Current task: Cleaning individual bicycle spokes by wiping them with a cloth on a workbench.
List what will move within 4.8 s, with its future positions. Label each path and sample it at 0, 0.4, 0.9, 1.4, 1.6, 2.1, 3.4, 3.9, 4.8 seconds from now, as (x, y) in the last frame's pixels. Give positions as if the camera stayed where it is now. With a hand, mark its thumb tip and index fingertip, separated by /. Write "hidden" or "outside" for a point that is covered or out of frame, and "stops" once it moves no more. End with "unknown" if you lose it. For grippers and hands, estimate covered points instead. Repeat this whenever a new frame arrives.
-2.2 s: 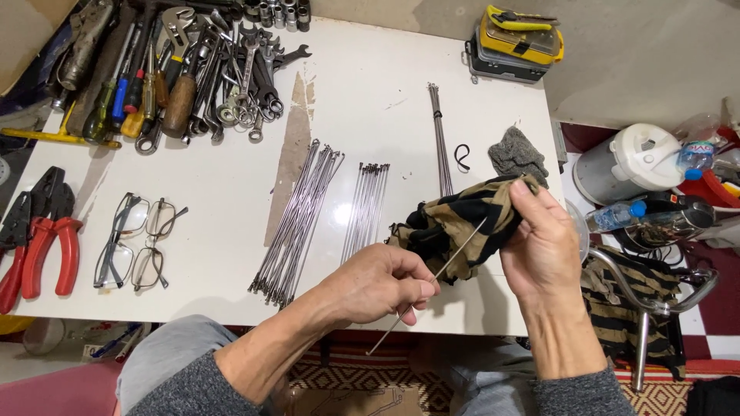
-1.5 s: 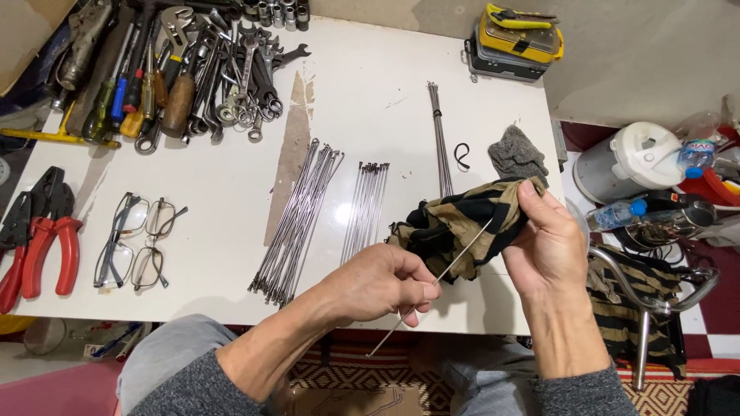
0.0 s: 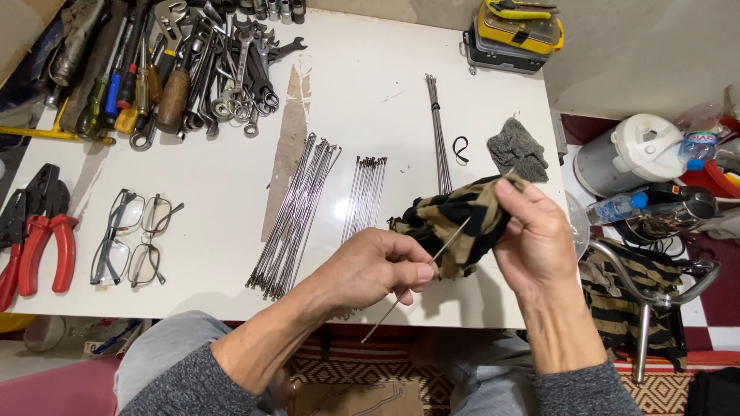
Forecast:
black and tan striped cloth: (453, 226) (440, 242) (452, 228) (445, 239) (445, 240) (444, 240) (440, 242) (442, 238) (430, 237)
steel bicycle spoke: (437, 255) (435, 243) (436, 270) (376, 224) (375, 234) (375, 234) (375, 234) (375, 234) hidden
left hand: (432, 273)/(436, 272) (436, 268)/(438, 268) (428, 292)/(434, 297) (366, 248)/(362, 245) (355, 256)/(346, 251) (355, 249)/(344, 240) (275, 216)/(278, 225) (277, 201)/(280, 208) (407, 231)/(414, 228)
right hand: (504, 186)/(497, 184) (452, 218)/(448, 217) (496, 191)/(489, 191) (467, 200)/(465, 196) (457, 202)/(457, 199) (462, 200)/(460, 197) (464, 201)/(462, 193) (473, 195)/(470, 186) (445, 202)/(435, 199)

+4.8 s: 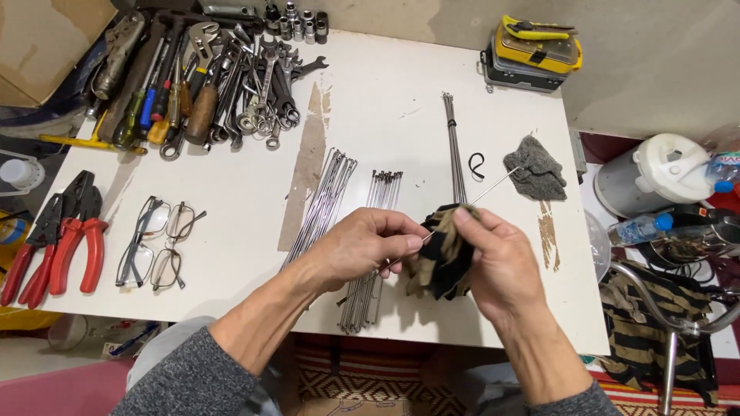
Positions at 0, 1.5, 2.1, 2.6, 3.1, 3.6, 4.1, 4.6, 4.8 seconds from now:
black and tan striped cloth: (443, 252) (476, 240) (462, 243) (474, 239) (447, 257) (472, 241) (463, 247) (467, 245) (457, 254)
steel bicycle spoke: (432, 233) (448, 244) (445, 238) (448, 247) (441, 239) (448, 250) (451, 246) (442, 257) (445, 250)
left hand: (420, 245)/(427, 242) (417, 264)/(424, 267) (420, 264)/(422, 257) (419, 267)/(427, 266) (422, 265)/(421, 255) (426, 270)/(433, 270) (424, 267)/(437, 272) (420, 283)/(425, 279) (424, 277)/(430, 277)
right hand: (459, 217)/(449, 214) (529, 198)/(522, 197) (499, 204)/(493, 208) (531, 197)/(526, 195) (463, 223)/(457, 223) (524, 203)/(516, 202) (497, 216)/(488, 215) (512, 206)/(507, 205) (480, 218)/(475, 216)

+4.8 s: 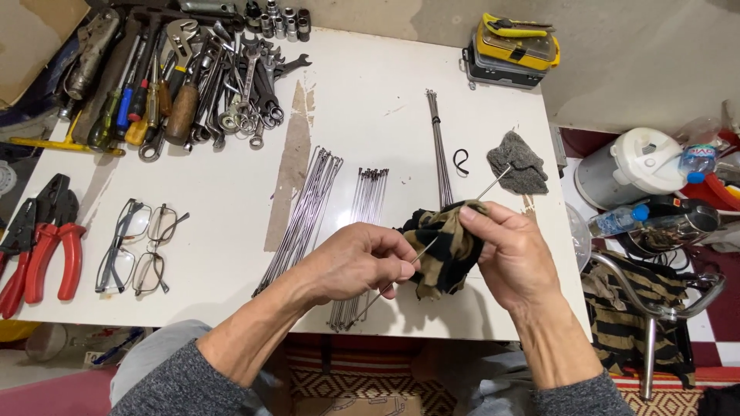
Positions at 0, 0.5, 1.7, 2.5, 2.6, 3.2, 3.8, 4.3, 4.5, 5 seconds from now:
black and tan striped cloth: (443, 247) (462, 236) (465, 232) (429, 263) (433, 255) (447, 243) (467, 232) (435, 257) (440, 255) (431, 281)
steel bicycle spoke: (431, 244) (435, 262) (442, 256) (445, 221) (443, 225) (444, 236) (447, 255) (448, 226) (452, 223) (441, 309)
left hand: (411, 271)/(417, 270) (413, 285)/(418, 286) (411, 280)/(424, 283) (419, 271)/(413, 257) (415, 267)/(413, 257) (416, 271)/(419, 265) (418, 282)/(427, 287) (418, 264)/(432, 270) (425, 262)/(434, 269) (411, 226)/(426, 231)
right hand: (464, 212)/(459, 210) (521, 197)/(513, 194) (528, 193)/(524, 193) (428, 242)/(430, 246) (438, 225)/(436, 227) (480, 207)/(474, 211) (533, 189)/(531, 193) (443, 235)/(438, 235) (451, 229)/(444, 231) (423, 270)/(440, 286)

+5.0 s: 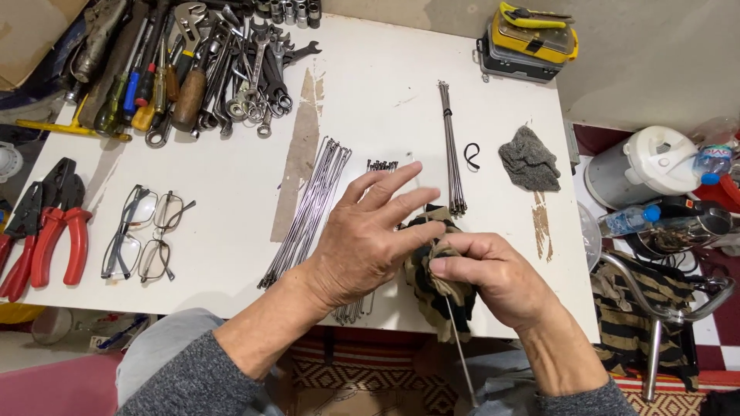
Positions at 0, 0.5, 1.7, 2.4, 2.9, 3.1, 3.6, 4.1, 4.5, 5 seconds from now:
black and tan striped cloth: (439, 277) (458, 235) (472, 231) (463, 233) (447, 247) (440, 255) (476, 230) stops
steel bicycle spoke: (449, 306) (459, 179) (447, 245) (448, 240) (446, 230) (445, 220) (451, 253) (442, 264) (444, 270) (450, 276)
left hand: (421, 221)/(436, 226) (420, 234)/(427, 223) (422, 282)/(418, 269) (423, 264)/(432, 269) (426, 262)/(424, 251) (423, 263)/(417, 251) (424, 275)/(433, 279) (422, 284)/(438, 291) (429, 298)/(429, 293) (431, 306)/(438, 312)
right hand: (431, 266)/(448, 283) (505, 199)/(485, 197) (535, 187)/(525, 187) (515, 192)/(507, 191) (467, 209)/(461, 208) (442, 228)/(440, 226) (545, 186)/(536, 184) (523, 191)/(516, 192) (539, 189)/(529, 186) (539, 188)/(530, 186)

